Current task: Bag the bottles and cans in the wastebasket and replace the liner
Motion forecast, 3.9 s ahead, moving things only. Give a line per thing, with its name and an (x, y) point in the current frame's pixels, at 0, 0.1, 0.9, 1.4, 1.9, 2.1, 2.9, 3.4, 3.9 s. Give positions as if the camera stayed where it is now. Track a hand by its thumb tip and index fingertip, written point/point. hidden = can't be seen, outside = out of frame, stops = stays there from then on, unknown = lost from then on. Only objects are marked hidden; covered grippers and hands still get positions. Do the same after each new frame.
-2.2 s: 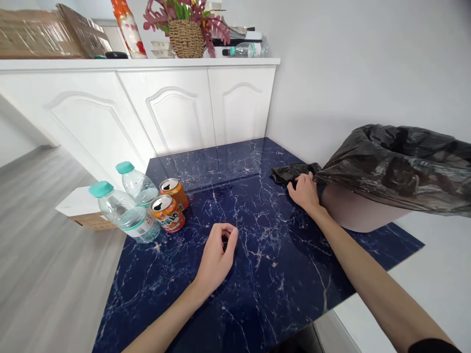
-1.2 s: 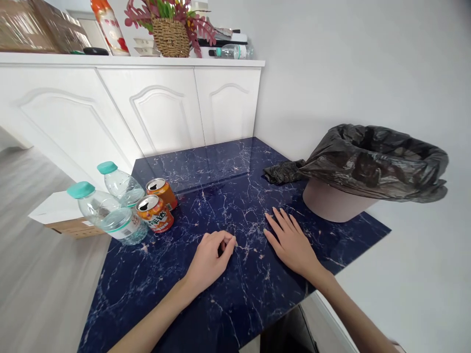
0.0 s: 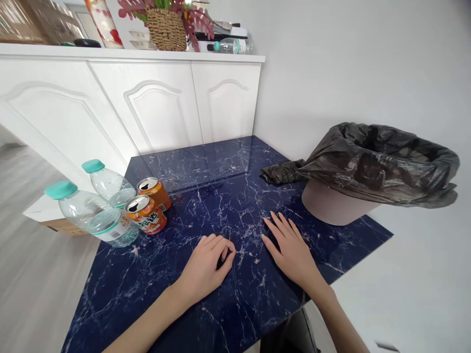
mauve plastic wastebasket: (344, 197) (344, 197) (344, 197) (344, 197) (344, 197) (344, 197) (342, 198) (312, 203) (255, 216)
black bin liner: (380, 166) (380, 166) (380, 166) (380, 166) (380, 166) (380, 166) (376, 166) (336, 170) (266, 183)
left hand: (234, 252)/(234, 257) (234, 252)/(234, 258) (233, 253)/(234, 258) (233, 253)/(234, 258) (233, 254)/(233, 258) (233, 254)/(233, 258) (232, 256)/(233, 260) (232, 257)/(233, 260) (226, 249)/(227, 244)
right hand: (263, 238)/(264, 218) (264, 238)/(264, 219) (263, 238)/(264, 219) (264, 238)/(264, 220) (277, 234)/(273, 222) (337, 229)/(335, 227) (379, 201)/(372, 202) (348, 199)/(337, 198) (293, 201)/(287, 193)

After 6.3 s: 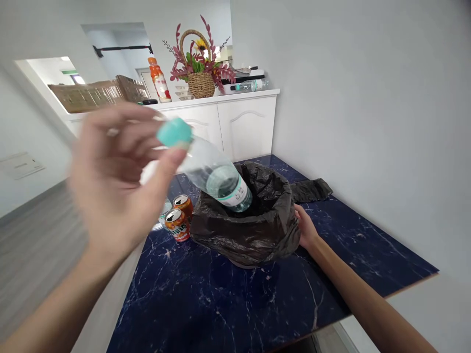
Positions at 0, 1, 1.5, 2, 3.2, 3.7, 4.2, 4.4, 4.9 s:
clear bottle with teal cap: (165, 211) (165, 211) (160, 206) (195, 155) (257, 217) (257, 217) (257, 217) (257, 217) hidden
orange soda can: (178, 226) (178, 226) (178, 226) (178, 226) (178, 226) (177, 231) (210, 174) (237, 186) (241, 203)

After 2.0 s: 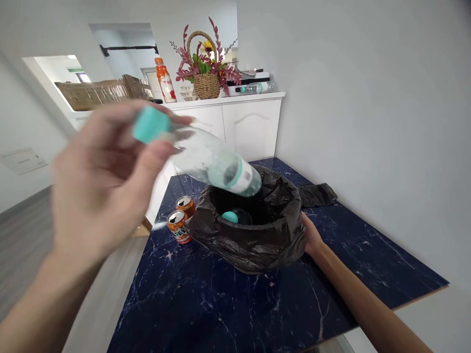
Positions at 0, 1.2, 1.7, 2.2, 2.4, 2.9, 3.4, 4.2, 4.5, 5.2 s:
clear bottle with teal cap: (205, 157) (261, 220) (261, 220) (261, 220) (261, 220) hidden hidden hidden hidden hidden
orange soda can: (180, 227) (180, 227) (180, 233) (221, 177) (245, 190) (248, 207) stops
orange soda can: (186, 206) (186, 206) (186, 206) (186, 206) (186, 206) (186, 206) (185, 213) (254, 163) (267, 182) (266, 188)
left hand: (200, 154)/(195, 128) (178, 189)/(173, 188) (187, 224)/(170, 213) (229, 192)/(213, 145) (248, 199)/(244, 163) (232, 171)/(231, 164) (192, 206)/(186, 193) (255, 175)/(243, 137) (268, 195)/(264, 162) (264, 202)/(271, 172)

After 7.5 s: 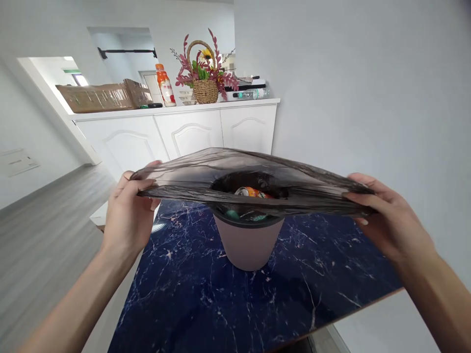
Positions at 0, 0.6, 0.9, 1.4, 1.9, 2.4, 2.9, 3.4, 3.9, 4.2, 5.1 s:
black bin liner: (249, 186) (252, 200) (252, 200) (248, 193) (246, 195) (244, 195) (243, 196) (242, 200) (239, 197) (243, 207) (248, 203)
left hand: (158, 182)/(146, 184) (148, 199)/(141, 198) (177, 205)/(200, 204) (202, 169)/(214, 167) (217, 149)/(218, 167) (255, 158)/(246, 167) (236, 145)/(225, 162) (224, 140)/(227, 165) (248, 166)/(251, 168) (263, 176)/(248, 146) (238, 183)/(240, 194)
right hand: (343, 196)/(346, 185) (355, 200)/(360, 215) (349, 180)/(352, 198) (321, 137)/(321, 168) (263, 159)/(261, 147) (239, 165)/(249, 177) (246, 167)/(250, 181) (241, 157)/(238, 168) (221, 213)/(220, 191) (223, 168)/(222, 177) (246, 180)/(248, 180)

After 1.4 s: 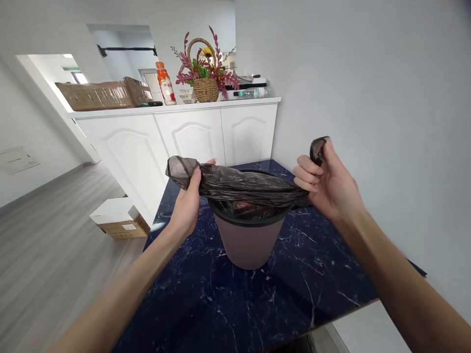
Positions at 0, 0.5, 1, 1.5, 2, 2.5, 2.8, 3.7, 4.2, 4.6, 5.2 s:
black bin liner: (249, 191) (247, 193) (246, 193) (245, 194) (243, 197) (241, 195) (246, 204) (250, 200) (248, 201) (246, 200) (246, 205)
left hand: (202, 168)/(214, 166) (217, 147)/(219, 166) (256, 156)/(246, 165) (237, 142)/(226, 160) (225, 138)/(228, 163) (248, 164)/(252, 166) (264, 174)/(249, 144) (238, 181)/(240, 192) (237, 149)/(244, 174) (238, 156)/(237, 172) (203, 162)/(210, 171)
right hand: (322, 135)/(322, 167) (264, 157)/(261, 146) (240, 163)/(249, 175) (246, 165)/(251, 180) (242, 155)/(239, 166) (222, 211)/(221, 189) (223, 166)/(222, 175) (247, 178)/(249, 178) (250, 165)/(249, 168) (247, 183)/(246, 175) (264, 200)/(265, 193)

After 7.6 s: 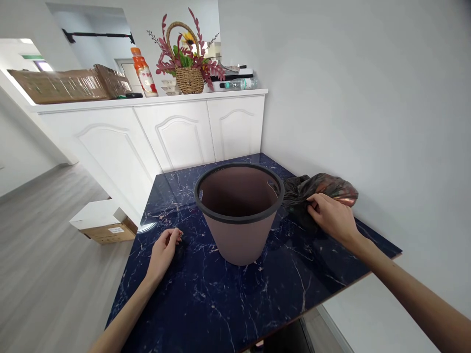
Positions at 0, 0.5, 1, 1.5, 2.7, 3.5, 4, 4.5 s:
folded black garbage bag: (294, 188) (294, 188) (294, 188) (294, 188) hidden (284, 213) (283, 246) (273, 266)
left hand: (181, 228)/(182, 236) (183, 229)/(184, 237) (197, 238)/(183, 247) (199, 246)/(188, 252) (201, 245)/(190, 253) (203, 245)/(191, 255) (215, 261)/(201, 272) (241, 292)/(222, 298)
right hand: (311, 204)/(308, 202) (308, 227)/(306, 216) (274, 246)/(272, 249) (275, 246)/(273, 248) unknown

